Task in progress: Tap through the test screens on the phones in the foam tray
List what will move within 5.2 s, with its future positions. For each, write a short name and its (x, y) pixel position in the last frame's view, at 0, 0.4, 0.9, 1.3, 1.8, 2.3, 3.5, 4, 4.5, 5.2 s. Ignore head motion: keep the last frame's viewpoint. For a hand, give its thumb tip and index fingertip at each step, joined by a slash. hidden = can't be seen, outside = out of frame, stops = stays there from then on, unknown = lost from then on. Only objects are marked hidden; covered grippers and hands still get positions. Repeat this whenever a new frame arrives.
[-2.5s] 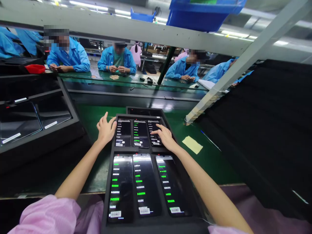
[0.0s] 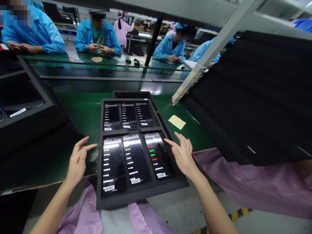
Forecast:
left hand: (86, 149)/(95, 146) (97, 150)/(96, 141) (101, 156)/(93, 144) (102, 161)/(93, 147) (106, 169)/(96, 150) (106, 172)/(97, 151) (107, 174)/(98, 151) (103, 142)/(104, 133) (106, 128)/(107, 123) (105, 123)/(104, 116)
right hand: (173, 147)/(165, 140) (166, 156)/(168, 143) (164, 159)/(169, 143) (165, 159)/(169, 142) (162, 164)/(163, 147) (141, 179)/(136, 168) (149, 168)/(143, 158) (148, 134)/(143, 131) (132, 121)/(129, 121) (148, 116)/(144, 118)

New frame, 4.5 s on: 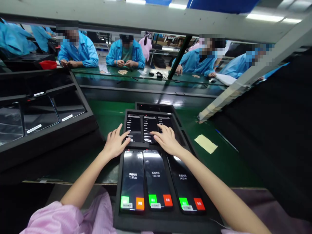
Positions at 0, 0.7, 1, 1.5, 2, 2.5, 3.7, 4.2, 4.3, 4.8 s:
left hand: (129, 138)/(129, 133) (128, 134)/(127, 126) (128, 137)/(123, 126) (129, 134)/(120, 122) (129, 136)/(122, 124) (126, 197)/(117, 159) (128, 146)/(129, 138) (128, 134)/(131, 133) (128, 133)/(131, 134) (125, 149)/(118, 137)
right hand: (154, 136)/(151, 135) (173, 133)/(167, 134) (175, 133)/(169, 133) (174, 137)/(168, 137) (153, 140)/(149, 139) (164, 193)/(154, 183) (178, 145)/(170, 143) (157, 136)/(153, 137) (156, 136)/(152, 137) (168, 159)/(159, 154)

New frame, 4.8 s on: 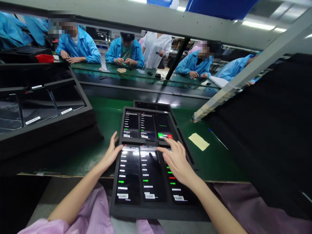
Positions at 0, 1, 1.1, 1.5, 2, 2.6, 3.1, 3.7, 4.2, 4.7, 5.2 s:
left hand: (122, 144)/(116, 132) (125, 188)/(114, 157) (125, 189)/(114, 157) (124, 185)/(115, 157) (121, 182)/(114, 157) (121, 161)/(115, 146) (127, 132)/(127, 131) (121, 157)/(115, 140) (124, 185)/(114, 155) (124, 185)/(114, 157) (122, 184)/(113, 158)
right hand: (164, 154)/(155, 149) (153, 197)/(145, 186) (155, 199)/(146, 189) (159, 199)/(152, 188) (189, 196)/(178, 187) (195, 175)/(183, 170) (170, 135)/(164, 136) (148, 145)/(144, 142) (156, 185)/(155, 165) (167, 189)/(172, 170) (181, 189)/(179, 169)

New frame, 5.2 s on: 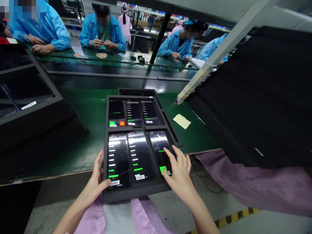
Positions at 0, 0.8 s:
left hand: (111, 173)/(101, 151) (110, 134)/(111, 127)
right hand: (167, 166)/(165, 149) (181, 158)/(180, 153)

